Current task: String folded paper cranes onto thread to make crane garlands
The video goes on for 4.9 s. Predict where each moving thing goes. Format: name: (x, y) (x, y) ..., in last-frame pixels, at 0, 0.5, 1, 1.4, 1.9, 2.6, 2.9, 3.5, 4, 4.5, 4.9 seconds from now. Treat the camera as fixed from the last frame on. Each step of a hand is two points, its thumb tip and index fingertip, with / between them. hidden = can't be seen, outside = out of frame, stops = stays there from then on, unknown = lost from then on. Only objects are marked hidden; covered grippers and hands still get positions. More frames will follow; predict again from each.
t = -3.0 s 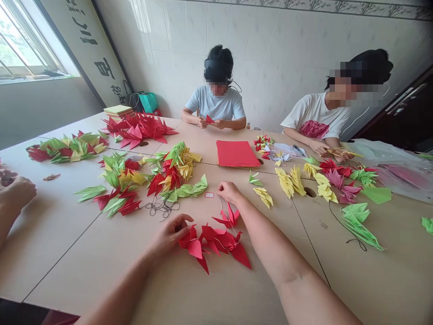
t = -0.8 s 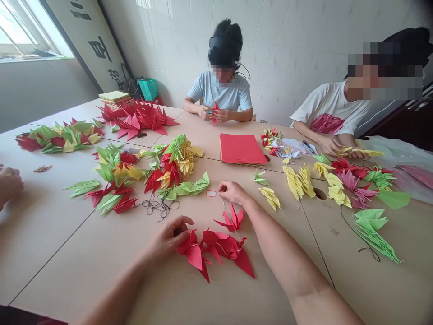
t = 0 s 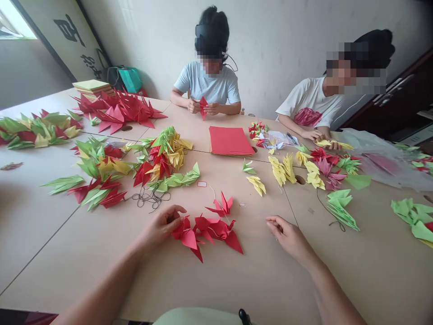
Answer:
red paper crane garland: (210, 228) (211, 229) (221, 209) (237, 204) (232, 205) (219, 202) (221, 203) (221, 203) (221, 203) (220, 204) (207, 208)
left hand: (187, 217)/(187, 215) (184, 215)/(184, 212) (188, 187)/(187, 185) (217, 209)/(219, 200) (202, 196)/(201, 201) (178, 194)/(175, 196) (180, 195)/(178, 196) stops
right hand: (267, 222)/(265, 222) (227, 205)/(226, 202) (266, 205)/(265, 204) (266, 207)/(265, 207) (271, 206)/(269, 207) (274, 207)/(273, 209) (272, 208)/(271, 209) (274, 206)/(272, 202) (263, 200)/(257, 203) (229, 204)/(228, 209) (217, 205)/(216, 203)

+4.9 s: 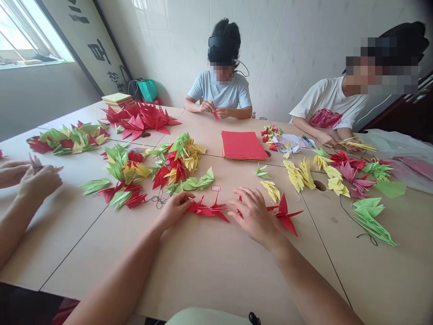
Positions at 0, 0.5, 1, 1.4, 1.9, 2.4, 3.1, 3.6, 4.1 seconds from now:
red paper crane garland: (222, 212) (231, 213) (249, 212) (250, 212) (243, 211) (243, 209) (240, 207) (238, 206) (230, 210)
left hand: (196, 200)/(195, 199) (196, 201)/(196, 200) (196, 200)/(196, 200) (198, 204)/(198, 196) (208, 213)/(207, 194) (201, 198)/(201, 194) (202, 200)/(201, 195) stops
right hand: (232, 209)/(231, 207) (234, 208)/(231, 208) (218, 207)/(216, 211) (221, 209)/(216, 216) (301, 208)/(302, 201) (298, 210)/(293, 208) (275, 205)/(269, 206) (249, 209)/(249, 213) (237, 208)/(232, 210)

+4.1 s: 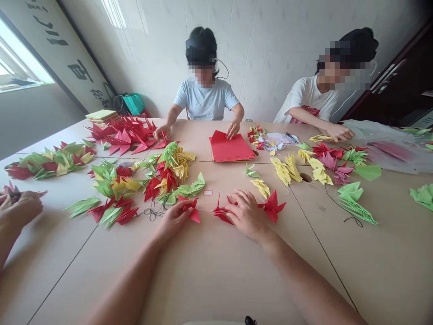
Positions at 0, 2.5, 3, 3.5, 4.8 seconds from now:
red paper crane garland: (223, 213) (235, 209) stops

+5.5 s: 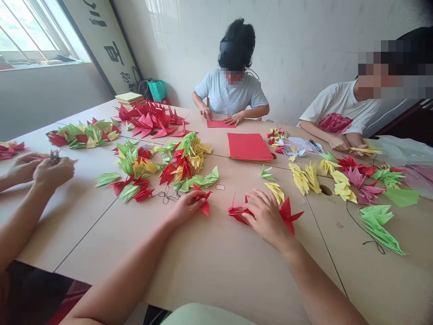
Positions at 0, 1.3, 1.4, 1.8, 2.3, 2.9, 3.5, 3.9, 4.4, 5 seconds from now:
red paper crane garland: (239, 213) (248, 211) (250, 211) (257, 214) (267, 221) (256, 238) (258, 231) (269, 229) (265, 232) (264, 241)
left hand: (207, 199)/(208, 198) (216, 212)/(216, 193) (221, 216)/(220, 197) (228, 203)/(230, 189) (287, 210)/(281, 202) (273, 194)/(272, 210) (277, 205)/(273, 219) (280, 213)/(280, 217) (266, 217)/(267, 225) (255, 188)/(246, 199)
right hand: (247, 209)/(243, 211) (290, 215)/(287, 212) (290, 216)/(286, 215) (294, 216)/(286, 214) (284, 210)/(280, 210) (277, 220)/(274, 199) (273, 224)/(276, 209) (293, 226)/(288, 225) (301, 226)/(296, 226) (294, 225)/(287, 227)

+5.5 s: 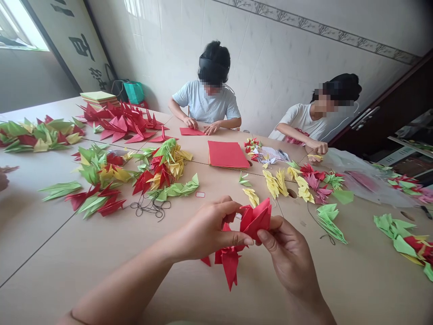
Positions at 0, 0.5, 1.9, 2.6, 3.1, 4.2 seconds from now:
red paper crane garland: (240, 242) (241, 241) (227, 227) (233, 230) (249, 241) (251, 230)
left hand: (255, 241)/(241, 228) (239, 214)/(228, 222) (239, 196)/(238, 199) (240, 199)/(241, 199) (243, 200)/(244, 199) (252, 213)/(260, 225)
right hand: (259, 231)/(258, 233) (267, 227)/(264, 228) (257, 235)/(255, 219) (245, 240)/(242, 228) (264, 253)/(267, 237) (272, 241)/(283, 226)

